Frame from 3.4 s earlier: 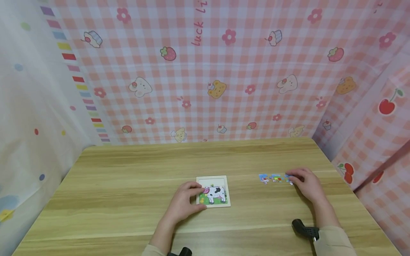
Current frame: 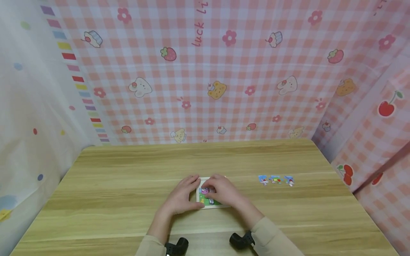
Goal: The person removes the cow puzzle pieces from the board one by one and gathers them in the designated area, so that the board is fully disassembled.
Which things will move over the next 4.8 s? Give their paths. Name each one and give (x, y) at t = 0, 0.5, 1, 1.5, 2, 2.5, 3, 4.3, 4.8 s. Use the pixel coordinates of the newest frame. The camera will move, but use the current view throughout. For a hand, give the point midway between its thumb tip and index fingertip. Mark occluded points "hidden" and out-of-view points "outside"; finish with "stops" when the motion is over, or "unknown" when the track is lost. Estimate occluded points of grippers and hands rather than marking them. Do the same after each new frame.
pink cow head puzzle piece: (204, 191) (204, 191) (205, 190) (204, 190) (204, 189) (213, 189) (228, 190) (260, 191) (268, 190)
right hand: (202, 189) (202, 189) (202, 188) (202, 187) (203, 186) (210, 186) (224, 188) (255, 186) (262, 185)

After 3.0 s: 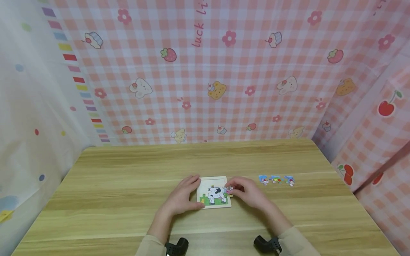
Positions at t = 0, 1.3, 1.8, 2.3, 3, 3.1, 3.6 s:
pink cow head puzzle piece: (229, 190) (261, 191) (268, 190) stops
right hand: (224, 188) (255, 186) (262, 185) (263, 185) (263, 184) (262, 183) (245, 185)

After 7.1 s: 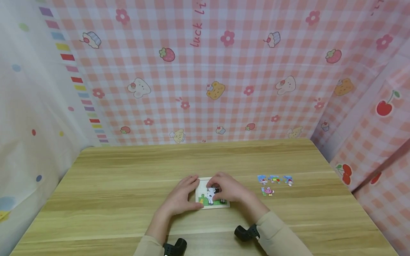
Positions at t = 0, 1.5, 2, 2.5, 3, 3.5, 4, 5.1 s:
white cow body puzzle piece: (211, 192) (212, 190) (212, 191) (212, 191) (220, 191) (247, 192) (270, 192) (280, 192)
right hand: (208, 190) (209, 189) (208, 188) (208, 188) (218, 188) (242, 188) (264, 186) (273, 186)

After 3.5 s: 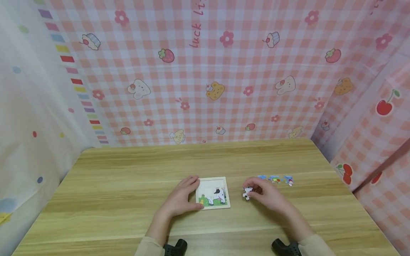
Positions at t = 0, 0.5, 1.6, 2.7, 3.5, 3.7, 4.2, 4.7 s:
white cow body puzzle piece: (247, 193) (270, 192) (281, 192) stops
right hand: (242, 188) (264, 186) (274, 186) (273, 187) (273, 188) (273, 187) (272, 183) (254, 186)

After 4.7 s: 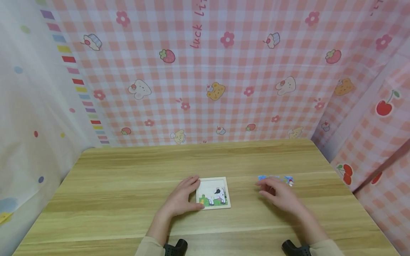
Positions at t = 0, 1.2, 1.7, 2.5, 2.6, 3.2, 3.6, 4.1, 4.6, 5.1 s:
right hand: (254, 186) (222, 191) (218, 191) stops

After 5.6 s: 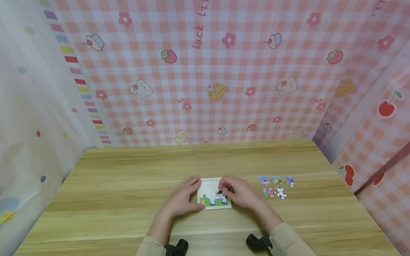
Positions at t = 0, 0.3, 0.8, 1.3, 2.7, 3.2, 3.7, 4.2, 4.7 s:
black-spotted cow rump puzzle piece: (222, 191) (223, 191) (232, 189) (256, 191) (296, 191) stops
right hand: (220, 188) (220, 187) (229, 186) (252, 187) (289, 186) (289, 187) (288, 187) stops

